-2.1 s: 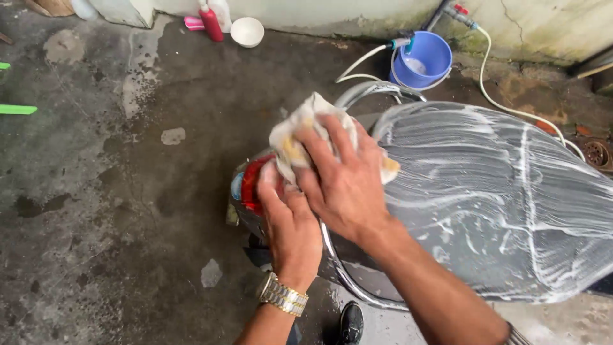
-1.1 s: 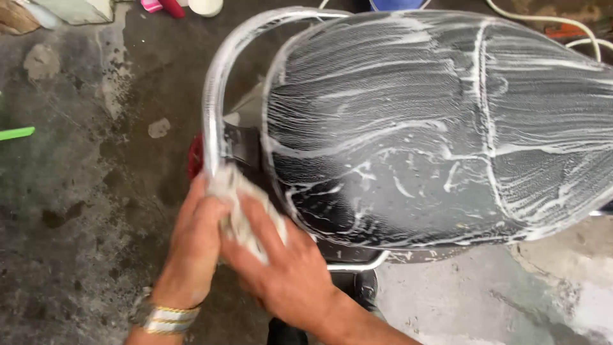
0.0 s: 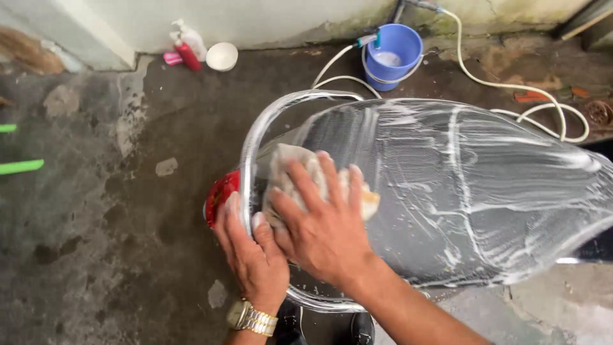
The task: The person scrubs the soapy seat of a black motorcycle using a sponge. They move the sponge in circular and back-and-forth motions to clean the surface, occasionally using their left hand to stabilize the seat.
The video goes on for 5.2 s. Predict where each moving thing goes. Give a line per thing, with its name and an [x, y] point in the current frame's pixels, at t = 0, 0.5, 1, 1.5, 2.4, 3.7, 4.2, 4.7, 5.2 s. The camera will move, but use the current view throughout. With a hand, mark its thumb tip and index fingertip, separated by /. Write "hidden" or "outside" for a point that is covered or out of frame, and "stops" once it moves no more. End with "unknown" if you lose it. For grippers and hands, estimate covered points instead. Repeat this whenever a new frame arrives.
soapy white and yellow sponge cloth: [311, 187] [526, 166] [463, 150] [512, 191] [585, 169] [473, 160] [340, 163] [510, 165] [346, 141]
left hand: [256, 218]/[234, 195] [343, 198]/[312, 157] [372, 199]/[359, 152] [435, 209]/[430, 151] [492, 220]/[498, 159] [343, 210]/[334, 161] [304, 203]/[280, 164] [306, 186]/[274, 156] [253, 197]/[244, 166]
right hand: [270, 227]/[273, 189] [499, 183]/[500, 161] [445, 185]/[451, 158] [515, 209]/[502, 186] [590, 184]/[589, 159] [452, 165]/[460, 157] [339, 177]/[338, 151] [481, 173]/[489, 151] [341, 150]/[363, 133]

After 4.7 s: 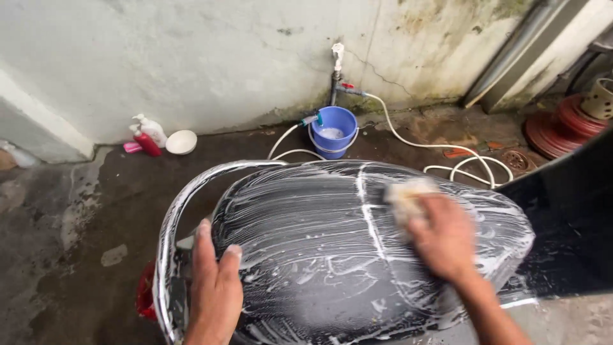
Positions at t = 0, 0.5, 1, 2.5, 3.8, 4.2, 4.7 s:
soapy white and yellow sponge cloth: [417, 206] [266, 200] [248, 190] [233, 335] [384, 267] [403, 253] [463, 254]
left hand: [230, 246]/[202, 221] [168, 262]/[169, 234] [167, 263]/[169, 232] [181, 309]/[168, 287] outside/[261, 296] [332, 344]/[321, 280] [339, 326]/[329, 271]
right hand: [395, 216]/[400, 196] [260, 208]/[283, 191] [191, 229]/[205, 199] outside/[221, 340] [379, 277]/[360, 252] [415, 269]/[407, 240] [462, 261]/[450, 239]

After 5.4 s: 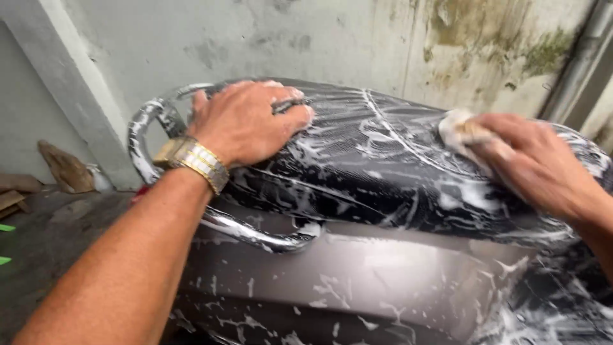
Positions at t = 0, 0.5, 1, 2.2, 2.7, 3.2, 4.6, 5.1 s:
soapy white and yellow sponge cloth: [469, 136] [469, 127] [496, 125] [573, 155] [489, 137] [405, 154] [251, 151] [313, 184]
left hand: [307, 108]/[295, 97] [300, 111]/[294, 98] [302, 108]/[294, 100] [294, 102]/[286, 101] [288, 95]/[284, 101] [287, 100]/[290, 111] [148, 109]/[165, 93] [179, 157]/[182, 165]
right hand: [491, 137]/[469, 129] [490, 123]/[474, 133] [518, 119]/[506, 126] [570, 172]/[574, 160] [484, 141]/[480, 127] [420, 158]/[405, 121] [273, 205]/[218, 192] [330, 225]/[289, 217]

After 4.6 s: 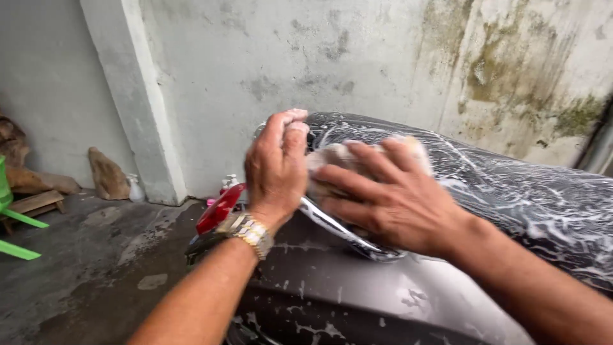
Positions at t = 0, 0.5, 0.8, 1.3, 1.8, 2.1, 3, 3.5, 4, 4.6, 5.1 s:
soapy white and yellow sponge cloth: [359, 172] [414, 208] [429, 210] [477, 225] outside outside [556, 204] [484, 160] [439, 175] [479, 158] [408, 125]
left hand: [297, 128]/[303, 118] [308, 169]/[300, 177] [335, 200]/[300, 219] [385, 275]/[341, 251] [383, 264]/[339, 260] [401, 256]/[351, 263] [415, 266]/[365, 250] [406, 267]/[362, 259] [406, 262]/[374, 259] [400, 146]/[377, 117] [444, 142]/[408, 127]
right hand: [369, 223]/[328, 204] [424, 247]/[392, 234] [420, 248]/[397, 235] [463, 260]/[444, 242] outside outside [519, 184]/[511, 182] [474, 161]/[473, 164] [456, 195]/[443, 169] [455, 167]/[479, 159] [512, 147]/[515, 149]

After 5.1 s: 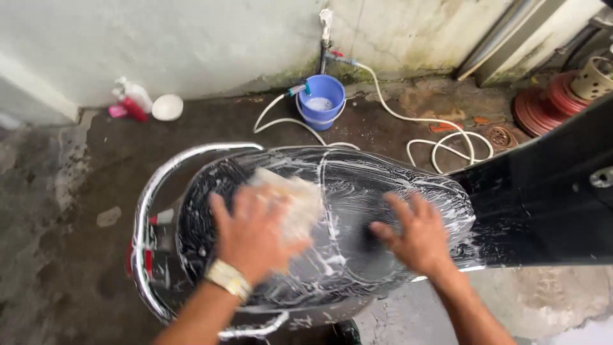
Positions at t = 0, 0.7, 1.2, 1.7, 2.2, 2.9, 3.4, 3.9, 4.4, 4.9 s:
soapy white and yellow sponge cloth: [285, 206] [354, 200] [350, 213] [333, 239] [273, 278] [291, 282] [215, 272] [286, 295] [193, 244] [273, 240]
left hand: [312, 242]/[287, 205] [371, 210]/[349, 188] [357, 223]/[344, 191] [351, 242]/[335, 222] [298, 258]/[268, 252] [297, 256]/[267, 275] [232, 251]/[206, 272] [290, 266]/[258, 288] [215, 222]/[171, 243] [299, 223]/[274, 212]
right hand: [370, 230]/[382, 201] [406, 256]/[433, 189] [408, 258]/[428, 183] [406, 260]/[424, 183] [404, 245]/[418, 177] [327, 260]/[318, 171] [323, 253]/[311, 164] [328, 255]/[316, 166] [332, 256]/[316, 167] [333, 253]/[316, 164]

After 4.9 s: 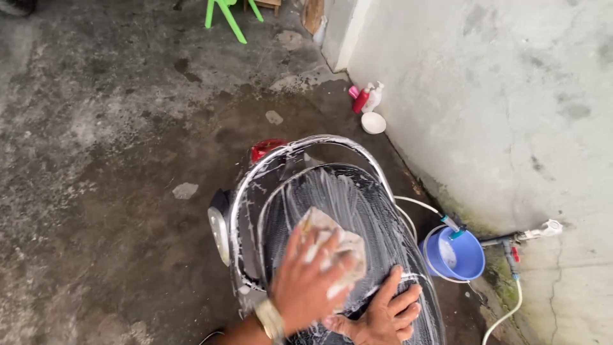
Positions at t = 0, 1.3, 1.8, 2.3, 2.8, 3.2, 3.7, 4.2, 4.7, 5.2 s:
soapy white and yellow sponge cloth: [330, 251] hidden [404, 314] [370, 235] [348, 213] [380, 262] outside outside outside outside
left hand: [354, 271]/[357, 243] [295, 218]/[283, 190] [293, 213]/[282, 188] [294, 215]/[284, 188] [293, 217]/[283, 192] [299, 222]/[287, 194] [305, 228]/[287, 193] outside outside outside
right hand: [322, 320]/[404, 270] [330, 279]/[370, 256] [357, 272]/[369, 246] [339, 247]/[355, 229] [331, 235]/[349, 219] [353, 277]/[376, 267] outside outside outside outside

